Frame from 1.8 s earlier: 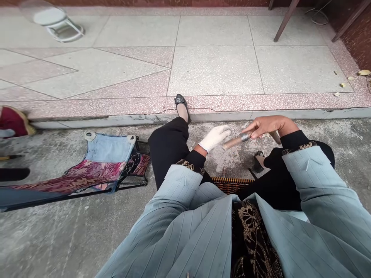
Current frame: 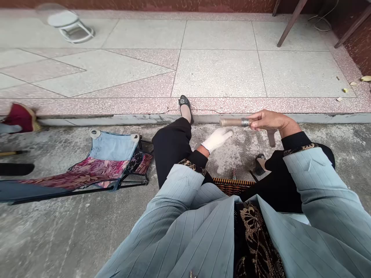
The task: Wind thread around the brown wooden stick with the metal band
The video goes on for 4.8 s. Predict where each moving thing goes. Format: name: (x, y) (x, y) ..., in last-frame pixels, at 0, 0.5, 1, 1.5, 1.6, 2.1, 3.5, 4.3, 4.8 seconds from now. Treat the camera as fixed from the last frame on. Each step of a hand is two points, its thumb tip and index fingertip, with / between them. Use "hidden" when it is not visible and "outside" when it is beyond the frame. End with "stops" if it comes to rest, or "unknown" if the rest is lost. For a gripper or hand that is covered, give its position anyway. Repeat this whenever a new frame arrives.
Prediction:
brown wooden stick with metal band: (249, 123) (251, 141) (244, 118) (248, 140) (246, 126) (248, 140) (248, 119) (247, 116) (246, 135)
left hand: (234, 134)/(234, 139) (237, 143)/(236, 144) (236, 138)/(235, 142) (229, 134)/(230, 136) (230, 134)/(231, 137) (233, 139)/(233, 140) (233, 135)/(233, 139) (235, 139)/(235, 142) (231, 134)/(233, 136)
right hand: (251, 128)/(241, 123) (251, 143)/(249, 141) (242, 118)/(238, 115) (252, 143)/(241, 142) (249, 131)/(238, 127) (250, 143)/(247, 142) (248, 124)/(239, 118) (245, 121)/(241, 115) (250, 140)/(238, 135)

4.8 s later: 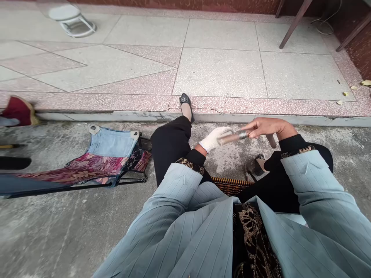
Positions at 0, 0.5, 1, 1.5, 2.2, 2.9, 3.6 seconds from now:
brown wooden stick with metal band: (246, 134) (247, 125) (247, 120) (247, 145) (248, 146) (248, 117) (245, 130)
left hand: (232, 133)/(233, 135) (237, 142)/(236, 145) (234, 135)/(234, 138) (231, 135)/(233, 136) (233, 136)/(233, 138) (234, 139)/(235, 140) (235, 135)/(235, 138)
right hand: (250, 139)/(238, 134) (249, 129)/(247, 127) (249, 124)/(240, 121) (251, 149)/(243, 148) (252, 148)/(245, 147) (248, 122)/(247, 118) (247, 136)/(239, 133)

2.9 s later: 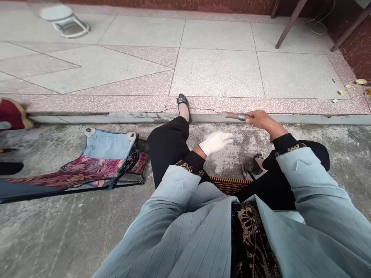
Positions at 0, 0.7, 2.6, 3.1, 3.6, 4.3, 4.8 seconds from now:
brown wooden stick with metal band: (246, 117) (242, 130) (244, 143) (242, 135) (242, 139) (244, 146) (244, 115)
left hand: (232, 140)/(233, 140) (232, 136)/(233, 138) (232, 138)/(232, 140) (235, 142)/(233, 145) (233, 139)/(235, 138) (233, 139)/(231, 140) (240, 141)/(238, 145)
right hand: (246, 122)/(244, 119) (244, 136)/(237, 134) (250, 148)/(237, 145) (245, 138)/(240, 135) (247, 142)/(233, 137) (248, 149)/(240, 147) (242, 118)/(239, 110)

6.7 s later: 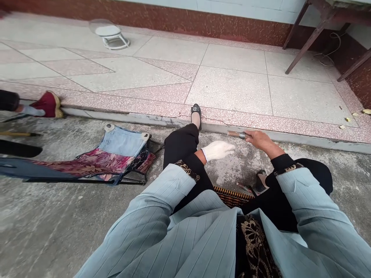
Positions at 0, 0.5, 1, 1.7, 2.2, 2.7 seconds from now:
brown wooden stick with metal band: (246, 136) (249, 137) (247, 146) (247, 138) (248, 137) (250, 145)
left hand: (234, 152)/(233, 153) (236, 144)/(234, 148) (236, 155)/(234, 155) (232, 137)/(230, 138) (240, 151)/(237, 150) (238, 148)/(236, 150)
right hand: (247, 141)/(244, 133) (250, 142)/(241, 133) (248, 149)/(248, 148) (246, 141)/(247, 141) (249, 142)/(244, 141) (252, 148)/(252, 147)

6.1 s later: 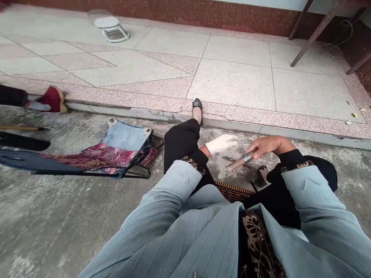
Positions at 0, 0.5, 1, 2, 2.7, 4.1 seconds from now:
brown wooden stick with metal band: (250, 156) (252, 133) (253, 125) (253, 130) (250, 130) (248, 140)
right hand: (256, 159)/(248, 158) (252, 138)/(251, 137) (250, 129)/(249, 130) (252, 134)/(253, 135) (249, 133)/(251, 136) (250, 145)/(247, 145)

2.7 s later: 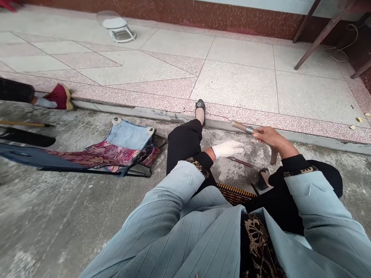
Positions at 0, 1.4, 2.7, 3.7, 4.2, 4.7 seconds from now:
brown wooden stick with metal band: (253, 132) (251, 142) (254, 135) (252, 158) (258, 129) (251, 158)
right hand: (252, 135)/(254, 138) (253, 147)/(250, 147) (254, 139)/(256, 139) (257, 161)/(256, 162) (256, 131)/(257, 134) (255, 160)/(255, 161)

